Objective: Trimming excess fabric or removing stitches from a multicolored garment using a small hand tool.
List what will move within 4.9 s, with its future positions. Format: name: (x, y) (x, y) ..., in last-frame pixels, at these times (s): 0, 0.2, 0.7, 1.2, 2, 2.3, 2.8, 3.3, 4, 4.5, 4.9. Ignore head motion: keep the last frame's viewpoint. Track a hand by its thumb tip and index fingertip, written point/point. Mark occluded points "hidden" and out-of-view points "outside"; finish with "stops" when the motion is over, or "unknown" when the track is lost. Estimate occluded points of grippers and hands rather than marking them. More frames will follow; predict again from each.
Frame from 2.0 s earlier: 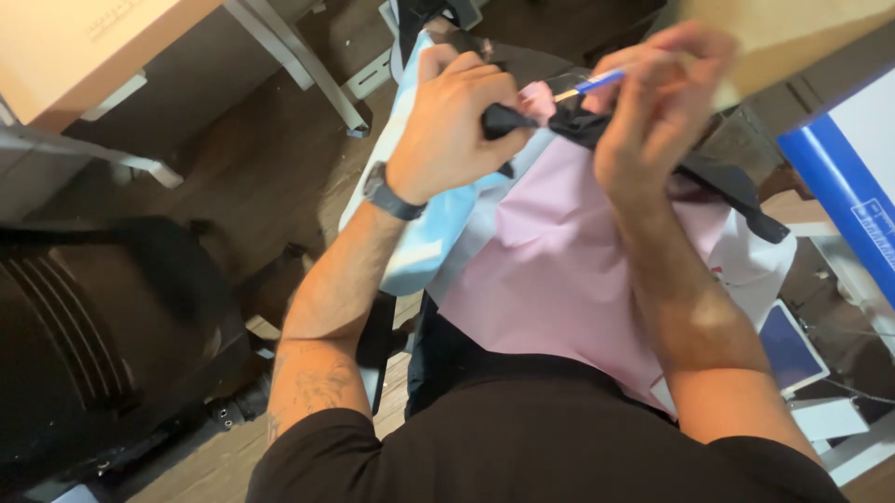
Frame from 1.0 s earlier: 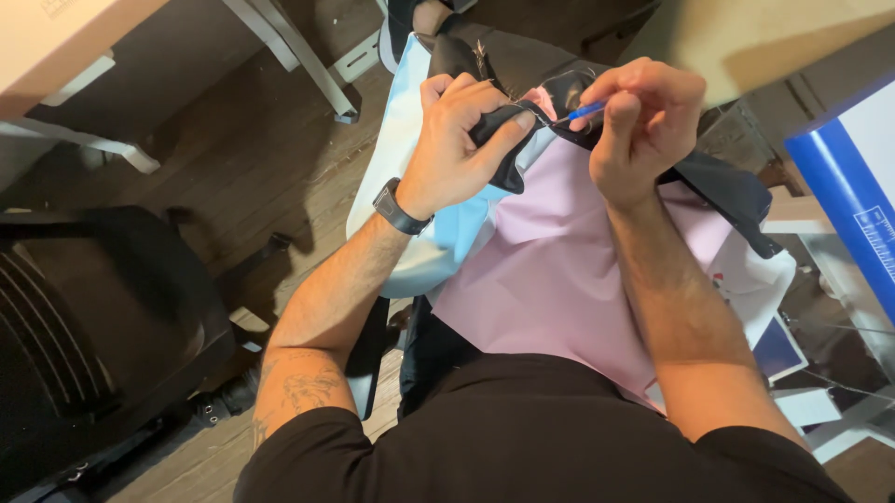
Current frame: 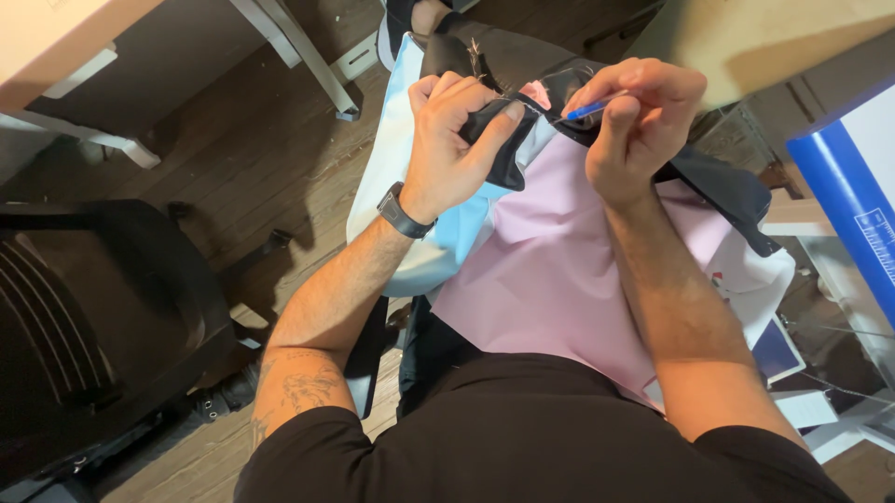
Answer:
pink, blue, white and black garment: (552, 217) (553, 217) (548, 219) (567, 226) stops
blue-handled seam ripper: (587, 109) (587, 110) (599, 95) (670, 40) (600, 84) (588, 93) (572, 107) (577, 107) (578, 114) (583, 101) (585, 100)
left hand: (519, 116)/(510, 118) (520, 116)/(508, 122) (501, 103)/(490, 108) (596, 143)/(594, 128) (575, 151)/(565, 133) (576, 160)/(563, 136) (565, 158)/(555, 145) (567, 160)/(551, 147) (560, 157)/(541, 146) stops
right hand: (618, 100)/(634, 75) (613, 112)/(634, 83) (627, 95)/(635, 76) (733, 20)/outside (620, 22)/(615, 14) (588, 37)/(587, 40) (562, 60)/(573, 45) (571, 57)/(571, 38) (562, 68)/(566, 52) (583, 53)/(590, 35) (594, 53)/(609, 35)

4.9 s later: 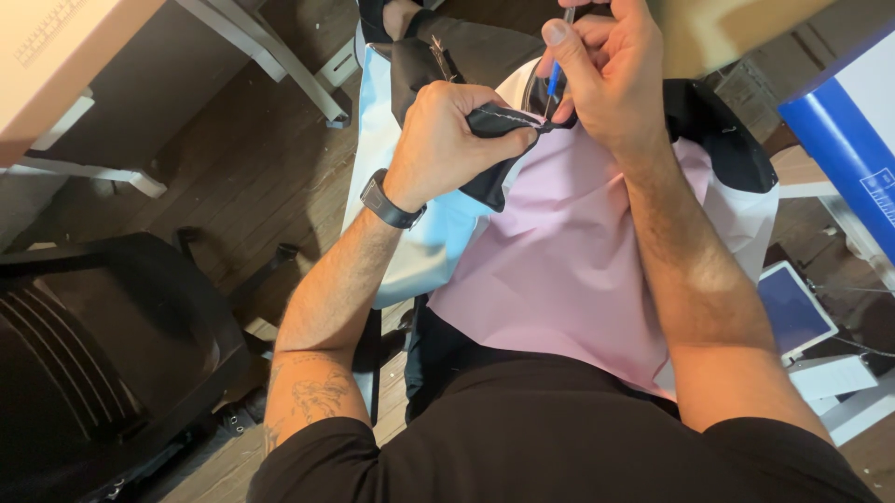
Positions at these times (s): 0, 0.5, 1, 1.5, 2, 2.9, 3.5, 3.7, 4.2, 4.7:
blue-handled seam ripper: (554, 77) (553, 76) (550, 78) (548, 78) (551, 73) (542, 78) (553, 95) (550, 98) (540, 92) (536, 76)
left hand: (531, 135)/(510, 129) (531, 134)/(510, 128) (527, 135)/(509, 128) (526, 133)/(510, 128) (524, 130)/(506, 126) (514, 137)/(479, 142) (516, 136)/(489, 136) (517, 134)/(491, 137) (518, 137)/(491, 139) (514, 139)/(485, 141)
right hand: (555, 27)/(571, 6) (550, 28)/(562, 6) (548, 30)/(562, 10) (543, 30)/(558, 10) (552, 23)/outside (553, 31)/(568, 13) (565, 63)/(597, 34) (563, 68)/(594, 42) (541, 49)/(557, 17) (530, 31)/(537, 12)

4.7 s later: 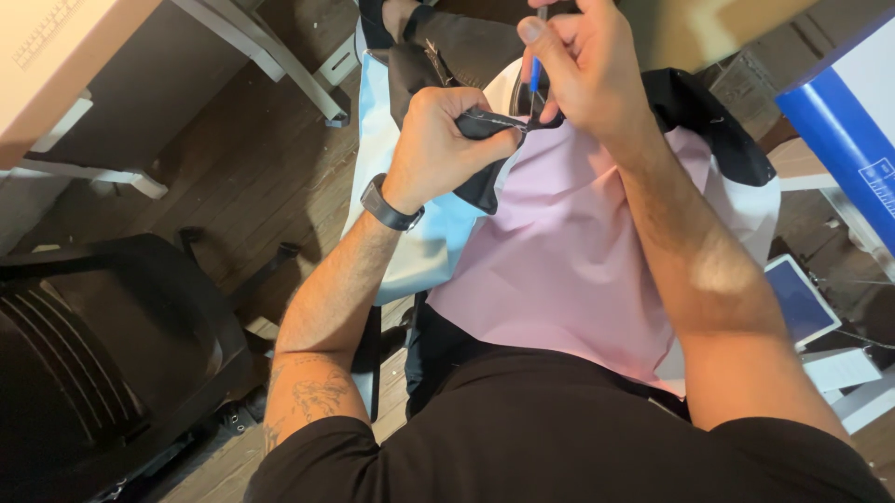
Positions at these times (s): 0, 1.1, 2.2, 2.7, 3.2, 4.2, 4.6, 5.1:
pink, blue, white and black garment: (545, 207) (546, 207) (557, 202) (605, 280) (595, 260) (555, 190) (547, 197) (547, 200)
left hand: (514, 136)/(485, 138) (511, 137)/(501, 133) (532, 134)/(524, 125) (592, 261)/(597, 248) (588, 154)/(563, 157) (525, 146)/(514, 140) (523, 153)/(512, 148) (523, 154)/(511, 148)
right hand: (530, 27)/(536, 8) (543, 37)/(560, 15) outside (652, 236)/(659, 216) (643, 95)/(637, 91) (560, 5)/(521, 52) (558, 21)/(511, 52) (530, 43)/(510, 21)

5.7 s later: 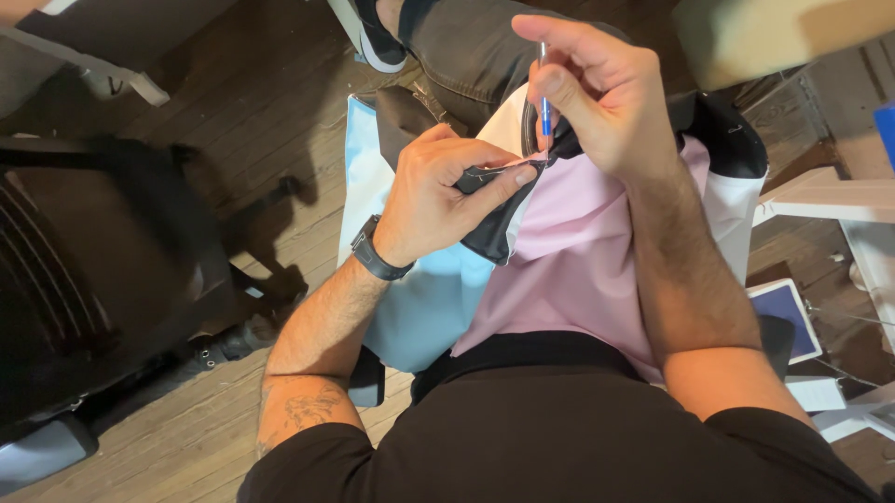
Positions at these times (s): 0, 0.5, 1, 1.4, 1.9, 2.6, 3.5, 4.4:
blue-handled seam ripper: (545, 113) (559, 101) (562, 104) (560, 103) (558, 103) (545, 103) (540, 112) (551, 108)
left hand: (526, 181)/(514, 168) (521, 179)/(510, 170) (515, 171)/(506, 172) (516, 172)/(506, 173) (517, 173)/(506, 176) (518, 178)/(503, 181) (515, 181)/(504, 186) (508, 173)/(493, 184)
right hand: (543, 71)/(530, 28) (569, 55)/(552, 25) (576, 58)/(568, 36) (579, 52)/(569, 35) (572, 50)/(562, 34) (543, 47)/(536, 29) (535, 60)/(529, 41) (559, 60)/(556, 36)

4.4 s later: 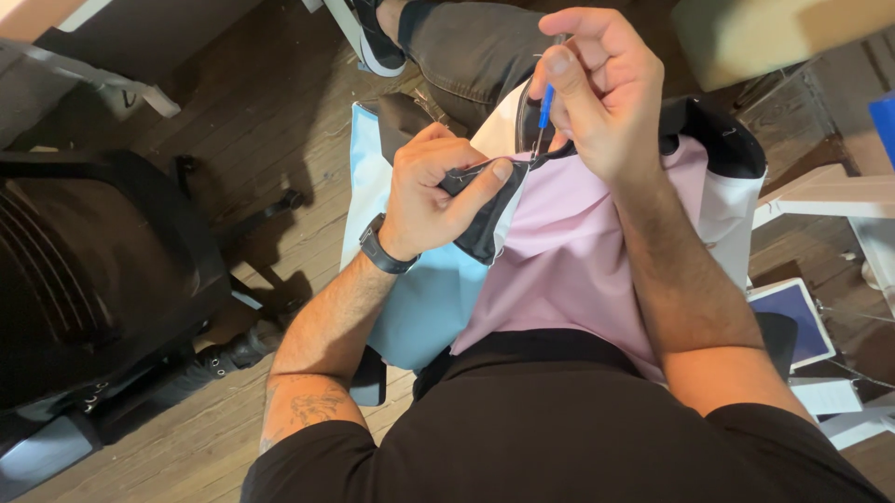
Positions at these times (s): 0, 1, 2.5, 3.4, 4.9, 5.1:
blue-handled seam ripper: (547, 105) (542, 110) (525, 112) (533, 112) (542, 121) (544, 121)
left hand: (506, 169)/(490, 180) (500, 166)/(484, 175) (493, 158)/(485, 160) stops
right hand: (554, 57)/(551, 34) (556, 63)/(555, 41) (513, 84)/(519, 23) (527, 84)/(546, 29) (537, 104)/(574, 51) (539, 104)/(576, 51)

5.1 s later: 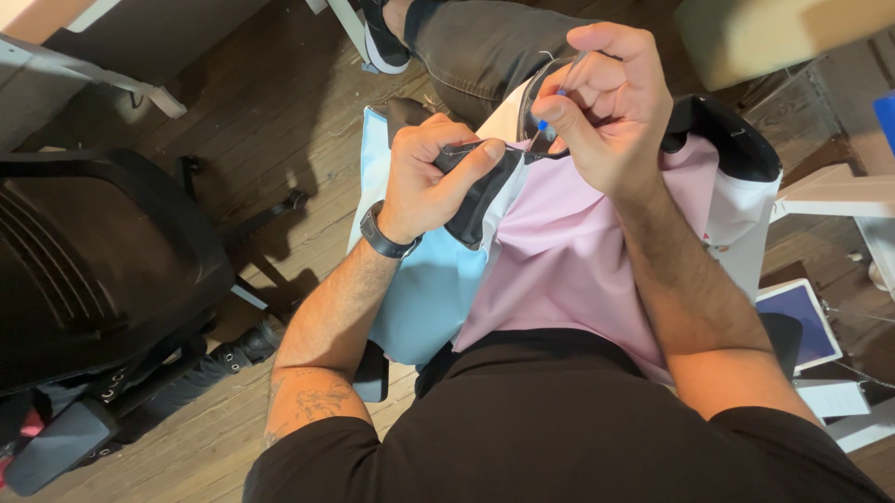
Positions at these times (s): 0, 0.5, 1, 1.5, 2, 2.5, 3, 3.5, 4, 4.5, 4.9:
pink, blue, white and black garment: (545, 233) (546, 233) (545, 235) (543, 235) (543, 235) (543, 234) (543, 220) (549, 207) stops
blue-handled seam ripper: (548, 117) (536, 117) (540, 106) (533, 112) (530, 117) (534, 139) (576, 65) (546, 52) (532, 77) (551, 62) (534, 66)
left hand: (495, 150)/(486, 156) (496, 151)/(486, 157) (495, 153)/(484, 159) (493, 154)/(483, 157) (497, 157)/(487, 165) (493, 159)/(481, 166) (514, 151)/(502, 139) (503, 126)/(501, 120) (506, 128)/(517, 118) (543, 132)/(514, 121) (511, 117)/(509, 118)
right hand: (543, 100)/(581, 46) (529, 95)/(552, 30) (532, 81)/(544, 28) (527, 81)/(543, 24) (516, 89)/(520, 42) (522, 104)/(524, 58) (589, 17)/outside (564, 9)/outside (520, 31)/(538, 7) (564, 8)/(568, 23) (547, 14)/(552, 29)

